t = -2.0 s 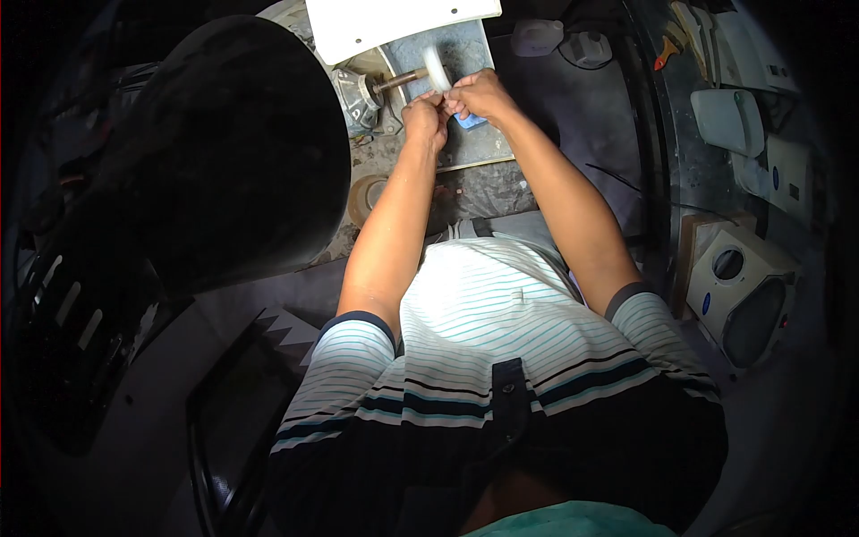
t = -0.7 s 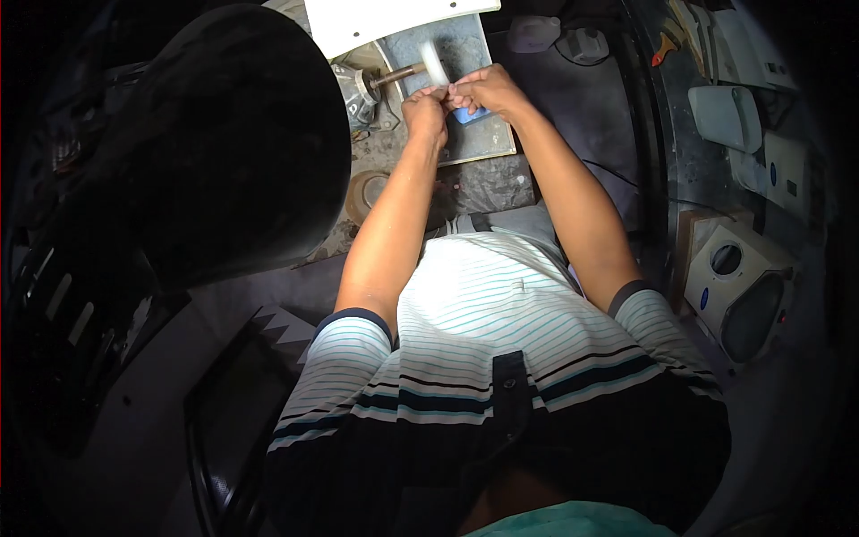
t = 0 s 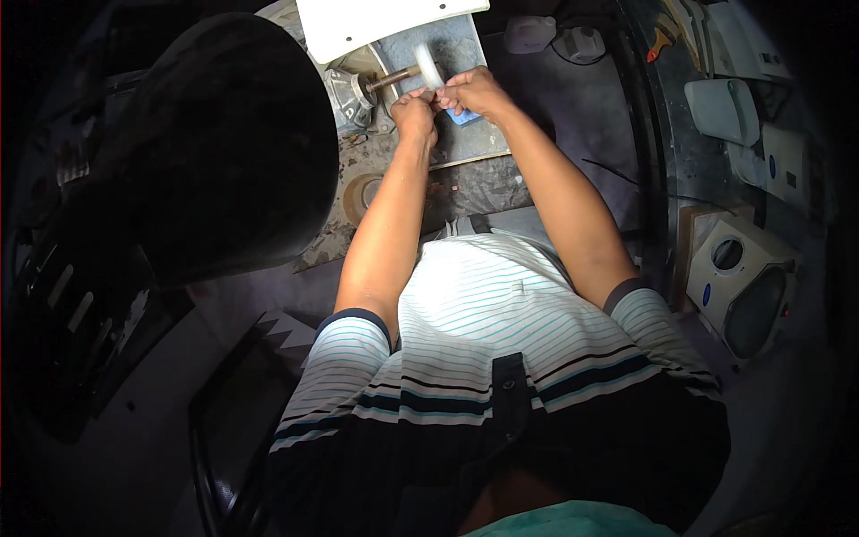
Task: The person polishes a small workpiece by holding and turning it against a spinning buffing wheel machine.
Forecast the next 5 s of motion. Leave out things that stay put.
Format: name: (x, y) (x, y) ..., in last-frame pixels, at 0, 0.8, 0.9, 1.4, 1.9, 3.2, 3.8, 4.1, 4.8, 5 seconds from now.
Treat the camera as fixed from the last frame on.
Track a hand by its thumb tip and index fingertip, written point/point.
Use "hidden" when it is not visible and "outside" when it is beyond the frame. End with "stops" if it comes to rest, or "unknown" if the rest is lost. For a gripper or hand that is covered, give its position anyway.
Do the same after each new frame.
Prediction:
left hand: (430, 90)/(430, 89) (436, 88)/(436, 91) (436, 87)/(436, 90) (428, 88)/(431, 88) (433, 92)/(436, 91) (421, 104)/(429, 104) (425, 104)/(432, 105) (428, 109)/(436, 109) (438, 91)/(440, 91) (437, 90)/(439, 90)
right hand: (438, 90)/(444, 95) (446, 89)/(449, 94) (445, 89)/(449, 94) (438, 91)/(442, 95) (444, 89)/(446, 92) (449, 107)/(445, 103) (454, 112)/(443, 102) (452, 110)/(446, 104) (447, 86)/(448, 89) (447, 85)/(449, 87)

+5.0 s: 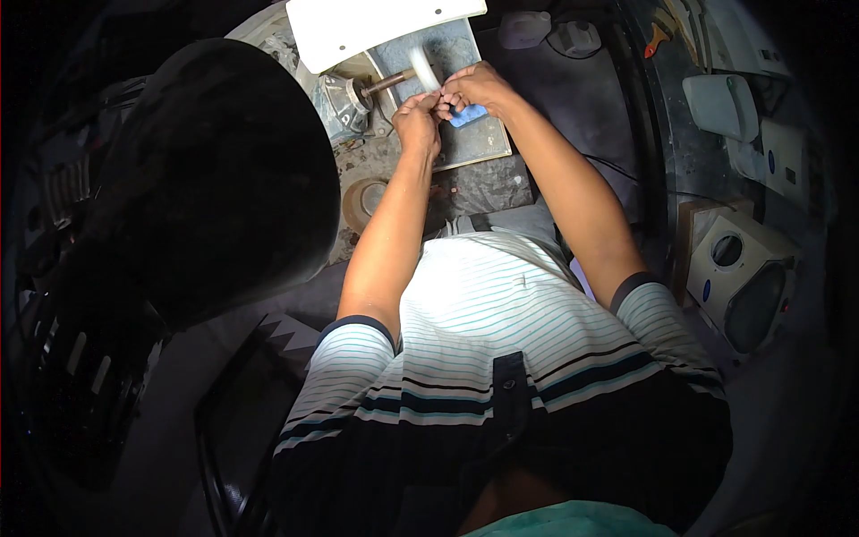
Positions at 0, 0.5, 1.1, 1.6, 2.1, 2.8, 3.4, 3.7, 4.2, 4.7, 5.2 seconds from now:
small pale workpiece: (440, 93) (439, 93) (441, 92) (440, 117) (454, 144) (460, 160) (446, 128) (442, 109) (434, 95) stops
left hand: (433, 93)/(436, 93) (433, 93)/(436, 94) (432, 93)/(435, 94) (431, 119)/(435, 114) (443, 154)/(444, 137) (458, 163)/(457, 148) (449, 135)/(452, 128) (434, 113)/(434, 109) (426, 96)/(426, 95) stops
right hand: (444, 87)/(446, 89) (443, 88)/(444, 90) (443, 91)/(444, 92) (452, 115)/(444, 115) (474, 152)/(468, 157) (482, 167)/(481, 169) (473, 140)/(474, 121) (457, 116)/(457, 107) (446, 93)/(449, 98) (443, 99)/(442, 96) (441, 98)/(442, 97)

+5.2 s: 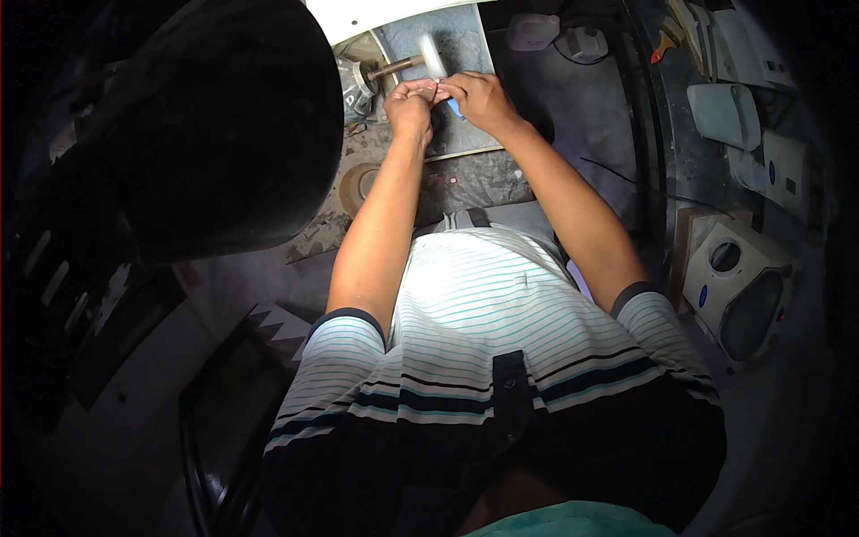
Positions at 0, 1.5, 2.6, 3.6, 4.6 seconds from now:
small pale workpiece: (438, 82) (418, 87) (428, 90) (442, 82) (440, 82)
right hand: (447, 85)/(448, 84) (441, 92)/(445, 94) (455, 96)/(464, 91) (449, 82)/(449, 84) (449, 82)/(448, 82)

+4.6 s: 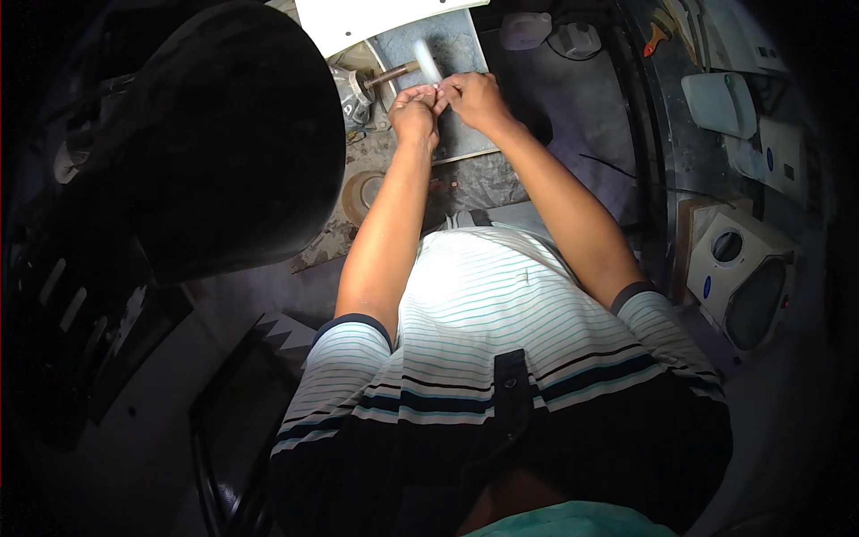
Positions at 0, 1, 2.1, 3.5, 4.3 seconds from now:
small pale workpiece: (436, 87) (436, 88) (411, 115) (436, 87) hidden
left hand: (427, 88)/(426, 88) (425, 91)/(424, 89) (402, 125)/(400, 115) (429, 89)/(432, 86) (408, 111)/(412, 107)
right hand: (444, 87)/(443, 86) (445, 88)/(446, 87) (430, 122)/(429, 113) (448, 83)/(444, 88) (447, 106)/(453, 105)

